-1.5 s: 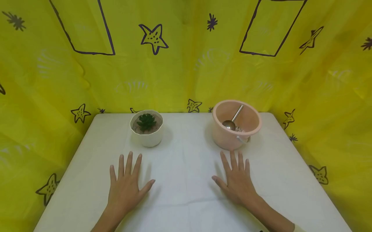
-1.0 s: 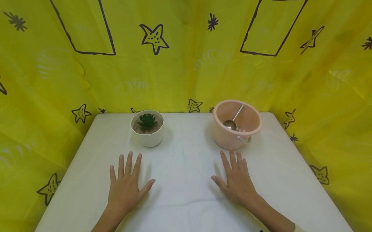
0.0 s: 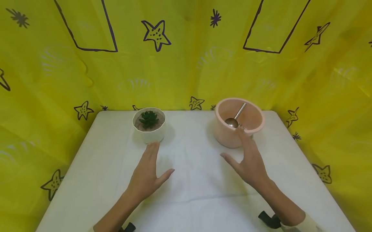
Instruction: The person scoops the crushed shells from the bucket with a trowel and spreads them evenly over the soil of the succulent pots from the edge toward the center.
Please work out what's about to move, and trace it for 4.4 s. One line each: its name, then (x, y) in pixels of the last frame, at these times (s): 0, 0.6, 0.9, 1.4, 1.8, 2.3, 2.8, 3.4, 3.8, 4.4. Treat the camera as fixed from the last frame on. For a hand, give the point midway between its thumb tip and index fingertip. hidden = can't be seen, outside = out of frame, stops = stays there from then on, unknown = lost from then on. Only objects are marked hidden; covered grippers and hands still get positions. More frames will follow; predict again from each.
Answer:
metal scoop trowel: (234, 121) (234, 121) (234, 121) (234, 121) (234, 121) (234, 121) (234, 121) (232, 120) (232, 121) (242, 113)
left hand: (168, 157) (187, 141) (194, 131) (206, 122) (215, 120) (222, 119) (225, 117) stops
right hand: (233, 142) (252, 112) (253, 108) (251, 107) (247, 108) (243, 110) (242, 108) (238, 109) (236, 111) (250, 100)

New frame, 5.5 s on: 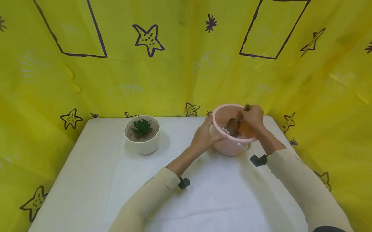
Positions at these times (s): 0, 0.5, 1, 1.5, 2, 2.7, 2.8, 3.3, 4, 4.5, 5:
metal scoop trowel: (235, 124) (231, 125) (229, 128) (228, 128) (229, 127) (229, 125) (229, 124) (230, 123) (232, 119) (234, 118) (240, 115)
right hand: (243, 113) (241, 115) (239, 120) (236, 118) (237, 118) (239, 115) (240, 115) (244, 114) (249, 111) (254, 110) (260, 110)

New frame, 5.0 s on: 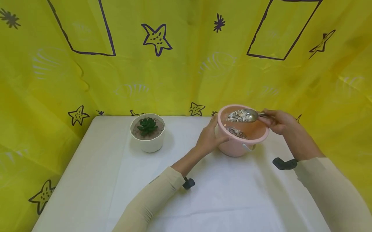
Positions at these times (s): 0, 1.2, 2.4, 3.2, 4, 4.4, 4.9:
metal scoop trowel: (246, 115) (249, 116) (223, 106) (196, 106) (178, 113) (175, 115) (174, 115)
left hand: (227, 125) (223, 125) (188, 115) (149, 123) unknown
right hand: (266, 111) (270, 112) (243, 99) (216, 97) (195, 102) (192, 104) (192, 102)

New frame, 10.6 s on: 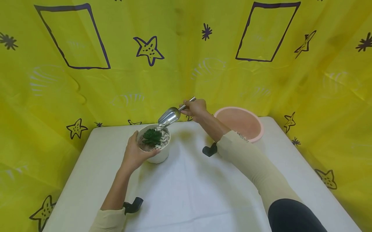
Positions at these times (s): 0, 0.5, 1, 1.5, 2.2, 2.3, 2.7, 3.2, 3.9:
metal scoop trowel: (171, 115) (171, 116) (171, 115) (170, 115) (169, 115) (168, 115) (167, 115) (169, 113) (186, 112)
right hand: (187, 102) (186, 102) (186, 101) (185, 101) (183, 101) (183, 101) (181, 100) (182, 97) (201, 95)

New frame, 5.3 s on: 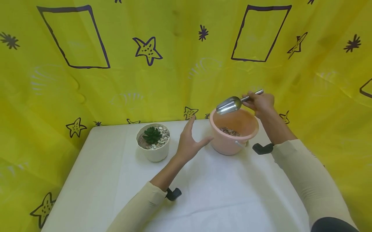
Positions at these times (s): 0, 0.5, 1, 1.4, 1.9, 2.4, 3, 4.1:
metal scoop trowel: (231, 104) (232, 112) (233, 118) (233, 122) (233, 125) (229, 127) (227, 129) (226, 128)
left hand: (206, 126) (216, 126) (223, 125) stops
right hand: (251, 93) (249, 97) (243, 105) (241, 110) (241, 113) (238, 117) (233, 122) (234, 119)

